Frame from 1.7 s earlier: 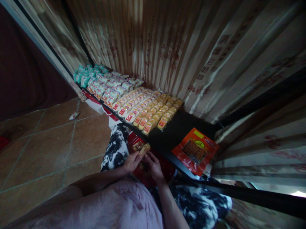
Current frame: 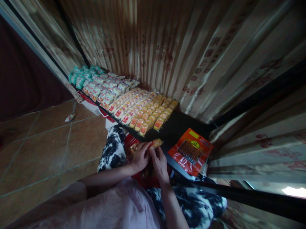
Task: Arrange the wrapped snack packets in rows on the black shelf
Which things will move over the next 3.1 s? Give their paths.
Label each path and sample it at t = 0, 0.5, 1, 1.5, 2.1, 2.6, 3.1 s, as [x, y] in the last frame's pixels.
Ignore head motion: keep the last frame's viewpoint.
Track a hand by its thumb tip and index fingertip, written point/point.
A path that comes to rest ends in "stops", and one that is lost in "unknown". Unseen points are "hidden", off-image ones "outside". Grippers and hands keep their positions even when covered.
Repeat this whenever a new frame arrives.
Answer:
yellow wrapped snack packet: [156, 144] [156, 142] [157, 136] [157, 131] [158, 128] stops
left hand: [149, 151]/[152, 143] [149, 152]/[152, 142] [149, 148]/[153, 139] [150, 146]/[155, 135] [152, 143]/[157, 134] [153, 142]/[157, 133] [154, 141]/[156, 132]
right hand: [152, 148]/[151, 146] [152, 146]/[152, 146] [157, 141]/[159, 137] [157, 136]/[159, 133] [158, 132]/[159, 130] [159, 130]/[161, 128] [158, 131]/[159, 130]

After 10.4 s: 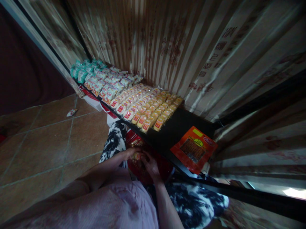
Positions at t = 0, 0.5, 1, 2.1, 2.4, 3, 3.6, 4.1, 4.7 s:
yellow wrapped snack packet: [137, 156] [139, 152] [140, 150] [141, 152] [141, 152] [142, 151] [146, 151] [150, 145] [154, 137]
left hand: [142, 149]/[143, 153] [137, 144]/[142, 151] [136, 149]/[138, 154] [138, 152]/[139, 151] [137, 152]/[139, 152] [139, 152]/[139, 149] [142, 151]/[144, 148] [142, 146]/[145, 144] [147, 140]/[150, 137]
right hand: [142, 156]/[142, 151] [144, 154]/[143, 152] [144, 154]/[143, 153] [143, 154]/[144, 155] [143, 155]/[144, 156] [143, 155]/[145, 155] [146, 155]/[149, 156] [150, 151]/[152, 151] [155, 141]/[156, 142]

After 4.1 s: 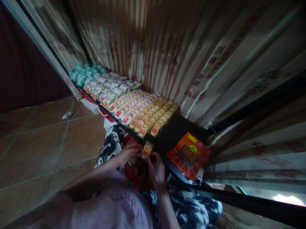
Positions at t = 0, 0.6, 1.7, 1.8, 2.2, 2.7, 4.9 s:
yellow wrapped snack packet: [147, 150] [151, 142] [153, 134] [153, 133] stops
left hand: [139, 151]/[142, 149] [144, 145]/[147, 142] [149, 148]/[153, 141] [149, 146]/[153, 140] [150, 142]/[154, 137] [151, 144]/[155, 137] unknown
right hand: [147, 156]/[149, 156] [152, 146]/[153, 147] [153, 136]/[155, 137] stops

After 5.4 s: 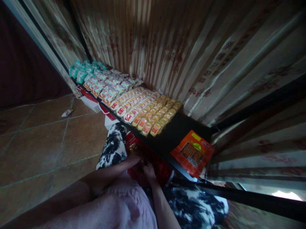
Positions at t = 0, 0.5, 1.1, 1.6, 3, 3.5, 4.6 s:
yellow wrapped snack packet: hidden [145, 160] [152, 161] [155, 158] [169, 146] [177, 142] [183, 139]
right hand: [141, 161]/[140, 156] [148, 159]/[147, 155] [155, 157]/[152, 160] [158, 155]/[157, 154] [172, 150]/[172, 146] [180, 148]/[180, 144] unknown

